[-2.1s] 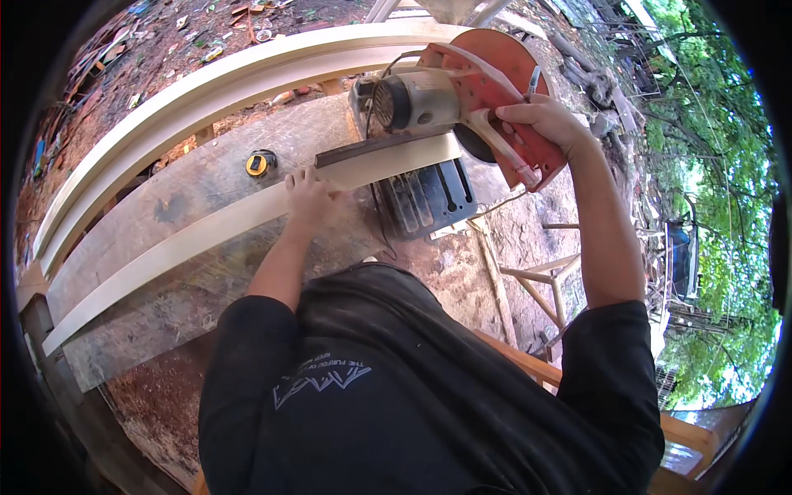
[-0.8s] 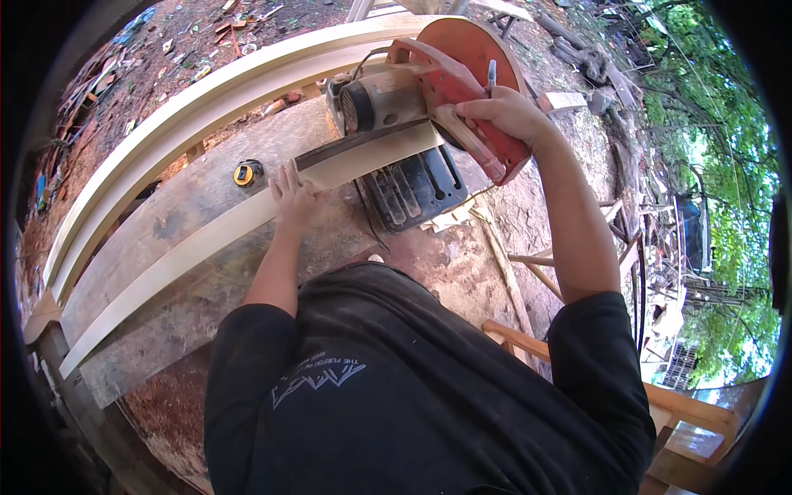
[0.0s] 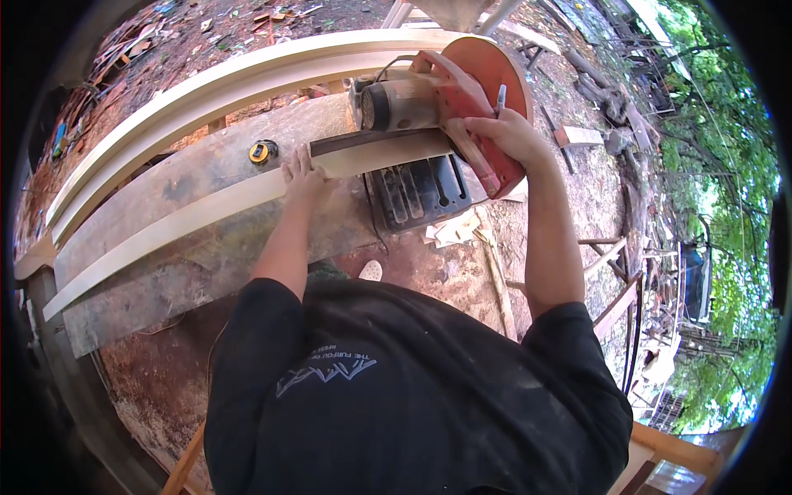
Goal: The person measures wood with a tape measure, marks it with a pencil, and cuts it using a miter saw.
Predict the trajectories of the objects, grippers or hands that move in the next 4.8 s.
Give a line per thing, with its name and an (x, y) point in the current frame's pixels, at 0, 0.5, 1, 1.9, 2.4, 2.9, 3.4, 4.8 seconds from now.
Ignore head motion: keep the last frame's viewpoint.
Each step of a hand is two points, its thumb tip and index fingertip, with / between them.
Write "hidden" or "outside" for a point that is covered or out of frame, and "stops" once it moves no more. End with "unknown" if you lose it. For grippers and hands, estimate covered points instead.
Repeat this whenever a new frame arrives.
long pale wooden plank: (254, 192) (230, 205) (232, 205) (228, 325) (127, 321) (74, 297) (303, 328) (254, 238)
red miter saw head: (455, 106) (460, 106) (447, 43) (458, 42) stops
yellow and black tape measure: (261, 152) (261, 152) (261, 152) (261, 152) (261, 152) (261, 152) (261, 152) (265, 168)
slim marking pen: (501, 99) (510, 125) (436, 7) (423, 260) (418, 315) (465, 309) (519, 300) (338, 263)
left hand: (337, 181)/(319, 172) (267, 184)/(259, 183) (170, 230)/(177, 228) (154, 306)/(164, 298) (104, 321)/(99, 321) (103, 327)/(76, 317) (268, 356)/(261, 348) (277, 176)/(270, 173)
right hand: (467, 126)/(474, 136) (478, 139)/(489, 137) outside (429, 314)/(441, 307) (408, 310)/(418, 306) (542, 285)/(519, 275) (559, 284)/(542, 262) (313, 248)/(317, 241)

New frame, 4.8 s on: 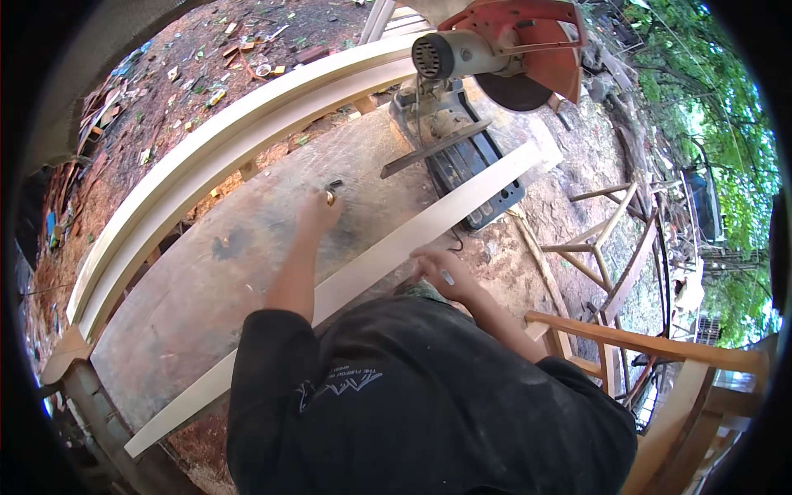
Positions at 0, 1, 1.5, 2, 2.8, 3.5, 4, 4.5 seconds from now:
long pale wooden plank: (359, 272) (240, 372) (240, 372) (240, 372) (240, 372) (240, 372) (276, 334) (304, 302)
yellow and black tape measure: (328, 198) (344, 311) (393, 276) (439, 281) (300, 312) (280, 330) (296, 309) (359, 276)
slim marking pen: (443, 273) (361, 302) (403, 262) (455, 230) hidden hidden hidden (321, 279)
left hand: (338, 203)/(326, 202) (360, 311)/(354, 309) (276, 336)/(280, 335) (189, 404)/(192, 406) (351, 377)/(351, 379) (273, 370)/(280, 371) (275, 318)/(273, 314) (242, 326)/(243, 319)
right hand: (417, 266)/(414, 258) (361, 316)/(341, 299) (388, 268)/(398, 267) (452, 243)/(454, 241) (285, 312)/(293, 308) (264, 336)/(271, 330) (279, 319)/(283, 306) (336, 279)/(340, 274)

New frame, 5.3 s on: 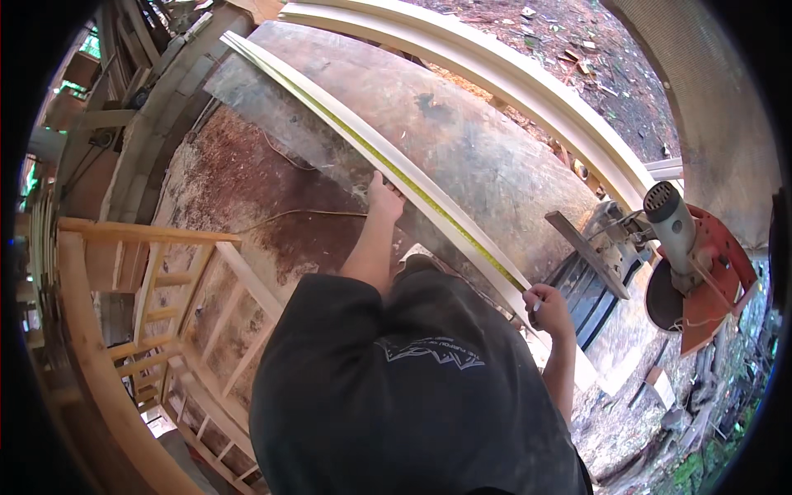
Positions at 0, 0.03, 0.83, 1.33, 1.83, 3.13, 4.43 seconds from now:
long pale wooden plank: (402, 173) (402, 172) (417, 199) (426, 198) stops
yellow and black tape measure: (537, 314) (539, 313) (527, 316) (582, 386) (584, 378) (595, 382) (595, 382)
slim marking pen: (536, 306) (537, 304) (526, 293) (584, 373) (587, 363) (579, 346) (560, 307)
left hand: (377, 169)/(393, 169) (376, 169)/(392, 168) (401, 165)/(416, 165) (426, 214)/(418, 209) (544, 349)/(541, 338) (517, 325)/(511, 313) (512, 330)/(509, 320)
right hand: (525, 294)/(526, 302) (527, 294)/(527, 301) (523, 298)/(526, 305) (580, 372)/(580, 373) (581, 366)/(585, 362) (568, 337)/(567, 333) (543, 302)/(543, 302)

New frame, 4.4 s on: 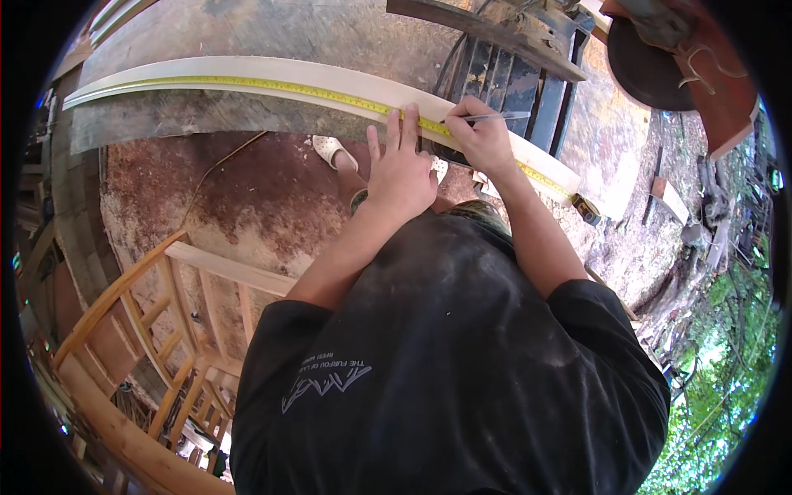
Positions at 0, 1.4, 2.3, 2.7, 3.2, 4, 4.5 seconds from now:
yellow and black tape measure: (587, 210) (587, 210) (594, 230) (494, 240) (398, 162) (316, 75) outside
slim marking pen: (483, 118) (464, 127) hidden hidden (435, 165) (352, 89) (466, 149)
left hand: (428, 173)/(420, 161) (433, 169)/(421, 160) (267, 94)/(261, 98) (115, 104)/(120, 92) (155, 75)/(162, 67) (336, 49)/(361, 76) outside
right hand: (451, 119)/(453, 120) (457, 122)/(459, 120) (567, 206)/(580, 208) (492, 203)/(498, 202) (400, 164)/(415, 173) (320, 84)/(358, 66) (446, 135)/(422, 149)

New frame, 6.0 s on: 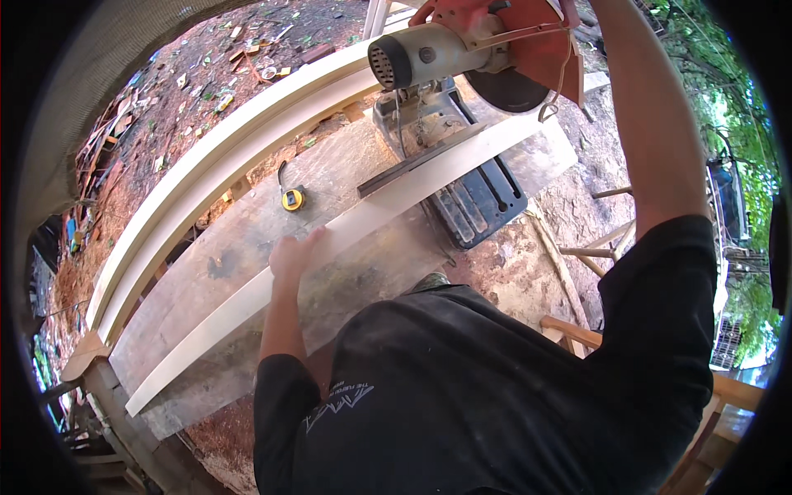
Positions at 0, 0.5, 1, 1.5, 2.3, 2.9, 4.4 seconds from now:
long pale wooden plank: (319, 244) (333, 234) (345, 231) stops
red miter saw head: (489, 49) (500, 67) (499, 93) (498, 105) (493, 121) stops
left hand: (321, 232)/(294, 249) (335, 230)/(307, 238) (378, 227)/(361, 208) (384, 225)/(363, 211) stops
right hand: outside (521, 37)/(521, 41) (516, 78)/(523, 87) (527, 107)/(527, 110) (530, 128)/(528, 126) (528, 128)/(531, 127) (528, 120)/(528, 122)

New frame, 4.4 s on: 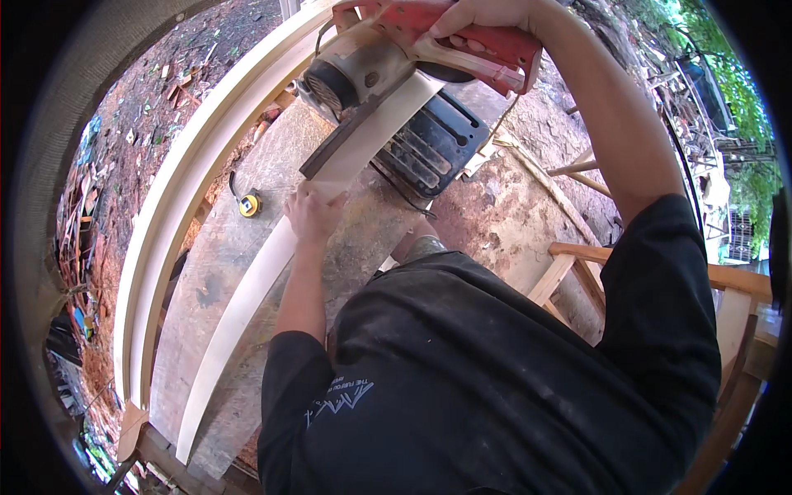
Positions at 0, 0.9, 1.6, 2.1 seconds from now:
long pale wooden plank: (302, 217) (297, 220) (283, 236) (316, 284)
red miter saw head: (415, 49) (424, 50) (414, 22) outside
slim marking pen: hidden (464, 10) outside (368, 22)
left hand: (344, 197)/(316, 193) (341, 196)/(319, 193) (302, 245)/(283, 236) (332, 284)/(319, 277)
right hand: (438, 35)/(444, 39) (444, 60)/(459, 66) (444, 3)/outside (350, 21)/outside

